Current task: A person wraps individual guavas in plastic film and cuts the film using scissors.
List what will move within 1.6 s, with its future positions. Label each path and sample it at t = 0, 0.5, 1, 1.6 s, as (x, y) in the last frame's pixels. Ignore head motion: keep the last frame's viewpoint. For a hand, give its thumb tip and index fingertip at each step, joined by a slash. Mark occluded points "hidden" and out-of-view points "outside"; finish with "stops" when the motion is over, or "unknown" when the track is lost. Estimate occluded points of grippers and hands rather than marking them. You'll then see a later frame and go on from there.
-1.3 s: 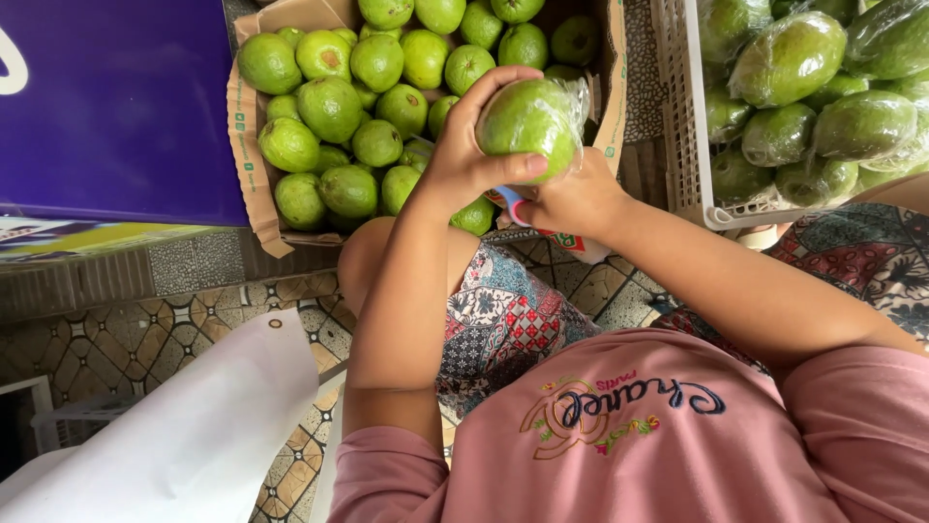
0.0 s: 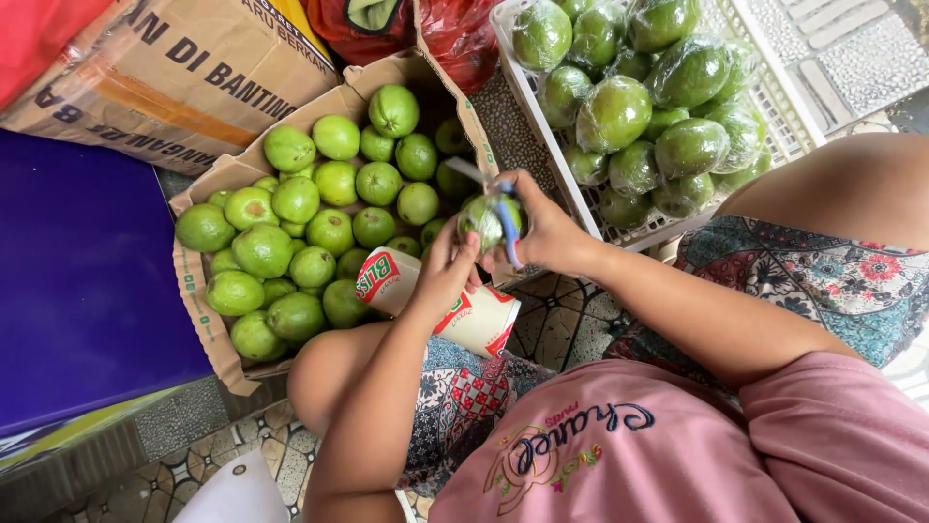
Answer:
blue and pink scissors: (496, 199) (594, 69) (511, 145) (481, 312)
plastic film roll with red label: (437, 301) (431, 309) (430, 317) (392, 326)
left hand: (474, 235)/(471, 213) (427, 340)/(448, 271) (478, 336)/(446, 277) (474, 308)/(446, 259)
right hand: (494, 261)/(491, 192) (598, 88)/(606, 57) (497, 177)/(491, 170) (504, 292)/(477, 282)

